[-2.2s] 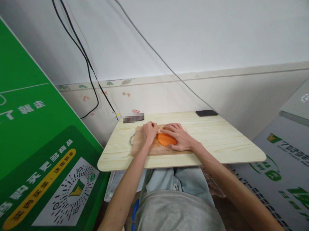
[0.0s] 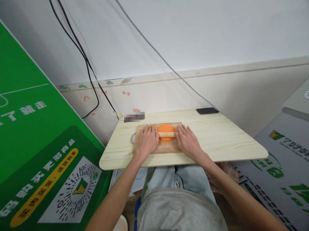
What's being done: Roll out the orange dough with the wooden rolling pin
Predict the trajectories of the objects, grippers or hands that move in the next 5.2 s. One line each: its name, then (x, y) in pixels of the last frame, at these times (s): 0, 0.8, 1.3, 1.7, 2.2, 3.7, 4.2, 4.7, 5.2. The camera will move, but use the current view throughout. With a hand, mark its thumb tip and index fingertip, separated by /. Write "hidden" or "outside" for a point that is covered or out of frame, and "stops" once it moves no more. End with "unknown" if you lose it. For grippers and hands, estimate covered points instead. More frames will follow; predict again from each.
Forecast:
left hand: (156, 131)/(155, 128) (157, 125)/(159, 116) (158, 129)/(156, 125) (158, 130)/(156, 126) (157, 127)/(155, 123) (157, 132)/(157, 128) (156, 125)/(156, 120) (156, 124)/(156, 120) (156, 124)/(157, 125)
right hand: (176, 133)/(177, 126) (173, 124)/(174, 113) (177, 129)/(178, 121) (178, 130)/(177, 125) (178, 127)/(179, 121) (178, 131)/(178, 125) (176, 125)/(176, 119) (175, 123)/(175, 120) (175, 124)/(174, 123)

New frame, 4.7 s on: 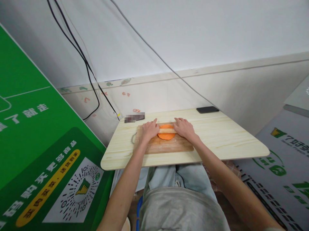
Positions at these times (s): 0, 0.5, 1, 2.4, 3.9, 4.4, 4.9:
left hand: (156, 124)/(156, 120) (157, 124)/(157, 126) (155, 124)/(155, 127) stops
right hand: (175, 123)/(175, 119) (175, 123)/(174, 123) (172, 125)/(172, 124) (166, 125)/(166, 123) stops

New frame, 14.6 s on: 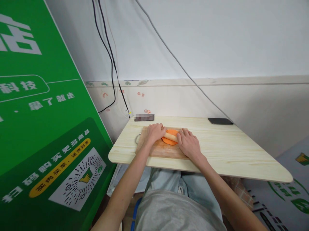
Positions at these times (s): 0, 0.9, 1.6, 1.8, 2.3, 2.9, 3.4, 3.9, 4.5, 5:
wooden rolling pin: (170, 137) (171, 137) (171, 138) (171, 138) (171, 135) (172, 132) (172, 135) (174, 130) (173, 133) (171, 137)
left hand: (164, 127)/(162, 128) (163, 126)/(162, 129) (163, 127)/(163, 129) (163, 127)/(163, 129) (161, 122)/(162, 127) (158, 118)/(160, 122) stops
right hand: (179, 134)/(179, 133) (180, 132)/(181, 129) (180, 139)/(178, 131) (178, 141)/(177, 137) (180, 139)/(178, 136) (180, 138)/(178, 135) (179, 140)/(178, 137) (183, 137)/(183, 134) (181, 139)/(180, 136) (179, 142)/(177, 137)

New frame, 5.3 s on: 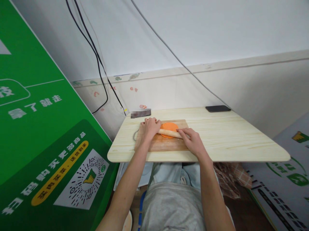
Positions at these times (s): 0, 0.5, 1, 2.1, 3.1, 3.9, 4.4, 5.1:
wooden rolling pin: (168, 132) (168, 133) (169, 134) (169, 132) (166, 125) (168, 125) (169, 126) (171, 125)
left hand: (158, 120)/(158, 123) (160, 122)/(159, 124) (160, 121)/(159, 124) (159, 120)/(158, 124) (160, 120)/(158, 123) (164, 120)/(164, 122) (179, 135)/(175, 121) (179, 136)/(176, 117)
right hand: (178, 131)/(175, 132) (181, 132)/(177, 128) (181, 131)/(178, 126) (177, 134)/(175, 131) (173, 118)/(173, 120) (174, 121)/(174, 123) (175, 117)/(176, 122) (179, 114)/(180, 121)

